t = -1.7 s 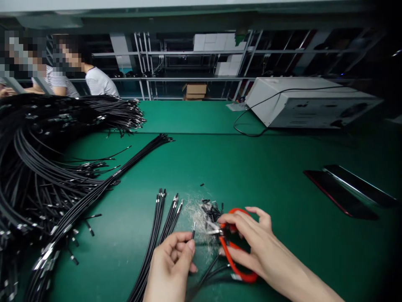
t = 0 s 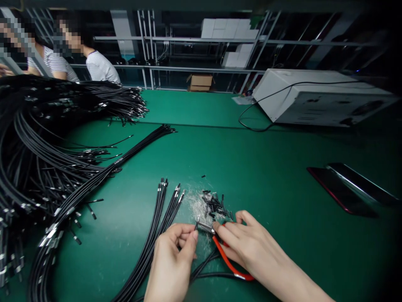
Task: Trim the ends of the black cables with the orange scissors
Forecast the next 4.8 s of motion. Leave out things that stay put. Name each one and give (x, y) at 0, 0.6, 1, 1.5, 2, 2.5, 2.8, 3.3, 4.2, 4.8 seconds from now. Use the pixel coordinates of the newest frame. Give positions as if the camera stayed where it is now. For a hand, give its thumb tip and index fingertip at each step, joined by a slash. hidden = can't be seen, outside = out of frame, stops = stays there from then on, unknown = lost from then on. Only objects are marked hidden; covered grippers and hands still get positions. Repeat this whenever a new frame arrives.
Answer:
orange-handled scissors: (222, 241) (238, 225) (238, 232) (226, 240) (224, 236) (212, 240) (232, 232) (220, 242) (218, 242) (223, 242)
black cable: (196, 227) (197, 229) (202, 234) (196, 234) (198, 230) (195, 232) (192, 225) (195, 227) (194, 228) (197, 229)
left hand: (200, 230)/(198, 229) (199, 232)/(198, 233) (204, 237)/(202, 240) (197, 239)/(201, 242) (196, 234)/(202, 233) (192, 235)/(200, 236) (195, 225)/(197, 231) (199, 228)/(200, 235) stops
right hand: (221, 234)/(213, 231) (226, 221)/(227, 210) (218, 224)/(220, 211) (202, 230)/(211, 213) (201, 225)/(208, 211) (215, 238)/(203, 230) (215, 232)/(220, 217) (205, 246)/(220, 232) (206, 243)/(219, 236) (212, 237)/(225, 236)

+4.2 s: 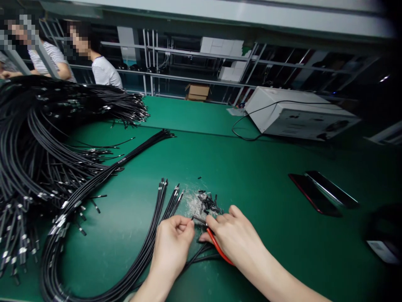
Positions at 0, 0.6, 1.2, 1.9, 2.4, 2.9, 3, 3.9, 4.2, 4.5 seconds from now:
orange-handled scissors: (212, 233) (215, 233) (224, 216) (226, 222) (226, 224) (226, 225) (225, 225) (221, 223) stops
left hand: (194, 220)/(195, 227) (196, 222)/(196, 227) (200, 230)/(199, 223) (197, 225)/(197, 225) (200, 223)/(202, 231) (198, 225)/(201, 228) (197, 225)/(200, 226) (193, 226)/(196, 220) (193, 226)/(197, 223) (194, 220)/(196, 220)
right hand: (201, 234)/(213, 228) (207, 229)/(217, 228) (203, 216)/(207, 206) (202, 217)/(209, 205) (204, 216)/(211, 208) (203, 217)/(207, 208) (203, 216)/(207, 208) (201, 214)/(206, 206) (199, 214)/(205, 206) (206, 211)/(207, 205)

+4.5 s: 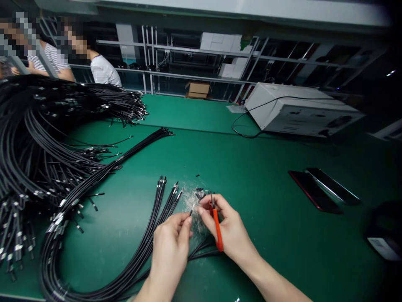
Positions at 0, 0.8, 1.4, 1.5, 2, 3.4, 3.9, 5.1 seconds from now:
orange-handled scissors: (216, 221) (209, 225) (212, 228) (214, 225) (226, 216) (222, 219) (222, 220) (225, 222)
small bundle of black cables: (160, 216) (160, 216) (160, 216) (160, 216) (160, 216) (145, 217) (140, 216) (151, 219)
pair of black cables: hidden hidden hidden hidden hidden (174, 243) (174, 243) (184, 233)
left hand: (190, 217)/(193, 217) (193, 214)/(191, 218) (195, 219)/(194, 221) (196, 219)/(194, 221) (193, 238)/(197, 235) (142, 232)/(139, 233) (138, 224)/(131, 220) (175, 241)/(180, 236)
right hand: (202, 208)/(203, 201) (198, 220)/(206, 220) (201, 222)/(215, 224) (204, 218)/(214, 220) (210, 202)/(211, 201) (208, 205)/(209, 204) (209, 205)/(210, 204) (204, 214)/(208, 205)

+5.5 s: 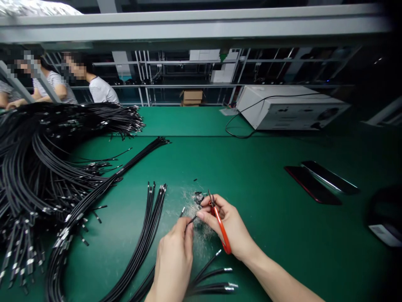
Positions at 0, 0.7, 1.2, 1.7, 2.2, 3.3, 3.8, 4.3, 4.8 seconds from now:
orange-handled scissors: (219, 221) (214, 226) (224, 202) (218, 205) (209, 220) (211, 219) (204, 225) (212, 221) (206, 226)
pair of black cables: (186, 224) (180, 236) (166, 231) (165, 230) (174, 236) (182, 230) (183, 225) (185, 220) (189, 223)
left hand: (190, 226)/(196, 224) (177, 244)/(177, 238) (151, 255)/(152, 257) (157, 242)/(157, 253) (162, 247)/(163, 257) (186, 233)/(189, 231) (186, 228)/(192, 224) (190, 223)/(190, 224) (194, 228)/(193, 229)
right hand: (198, 213)/(202, 204) (198, 213)/(199, 209) (220, 195)/(223, 184) (213, 200)/(214, 189) (200, 211)/(201, 201) (197, 217)/(200, 202) (202, 220)/(195, 209) (201, 215)/(202, 201) (199, 220)/(196, 209)

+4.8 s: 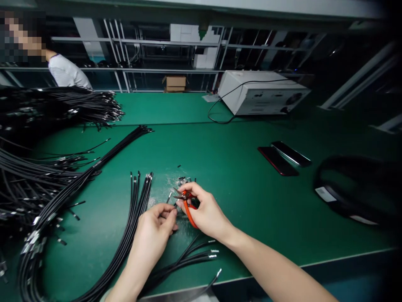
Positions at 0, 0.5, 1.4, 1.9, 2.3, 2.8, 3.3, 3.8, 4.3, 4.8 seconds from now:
orange-handled scissors: (188, 206) (196, 207) (198, 218) (198, 223) (205, 214) (208, 209) (205, 208) (205, 205) (203, 223) (198, 222)
left hand: (177, 209)/(176, 211) (175, 204)/(173, 205) (180, 211)/(178, 213) (182, 214)/(180, 216) (183, 214)/(180, 213) (184, 213)/(184, 218) (182, 212)/(180, 217) (188, 219)/(186, 223) (177, 208)/(176, 214) (175, 211)/(176, 217)
right hand: (181, 202)/(178, 192) (185, 205)/(189, 199) (193, 209)/(199, 211) (195, 214)/(200, 216) (197, 207)/(204, 212) (187, 205)/(190, 194) (185, 208)/(188, 194) (186, 208)/(187, 201) (192, 224)/(204, 216) (191, 222)/(200, 217)

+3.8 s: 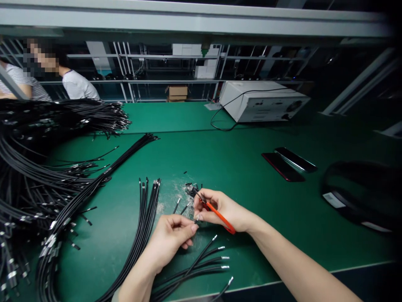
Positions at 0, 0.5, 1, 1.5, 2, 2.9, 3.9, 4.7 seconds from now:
orange-handled scissors: (215, 211) (213, 229) (207, 228) (207, 229) (207, 219) (208, 228) (210, 219) (219, 230)
left hand: (199, 225)/(197, 229) (187, 214)/(186, 220) (185, 217)/(186, 223) (184, 217)/(187, 224) (187, 216)/(189, 222) (187, 212)/(186, 219) (187, 212)/(187, 219) (186, 226)/(189, 228)
right hand: (197, 213)/(198, 206) (202, 230)/(214, 222) (201, 228)/(209, 223) (202, 225)/(209, 221) (191, 204)/(196, 220) (198, 230)/(209, 222) (200, 208)/(205, 211) (200, 214)/(201, 224)

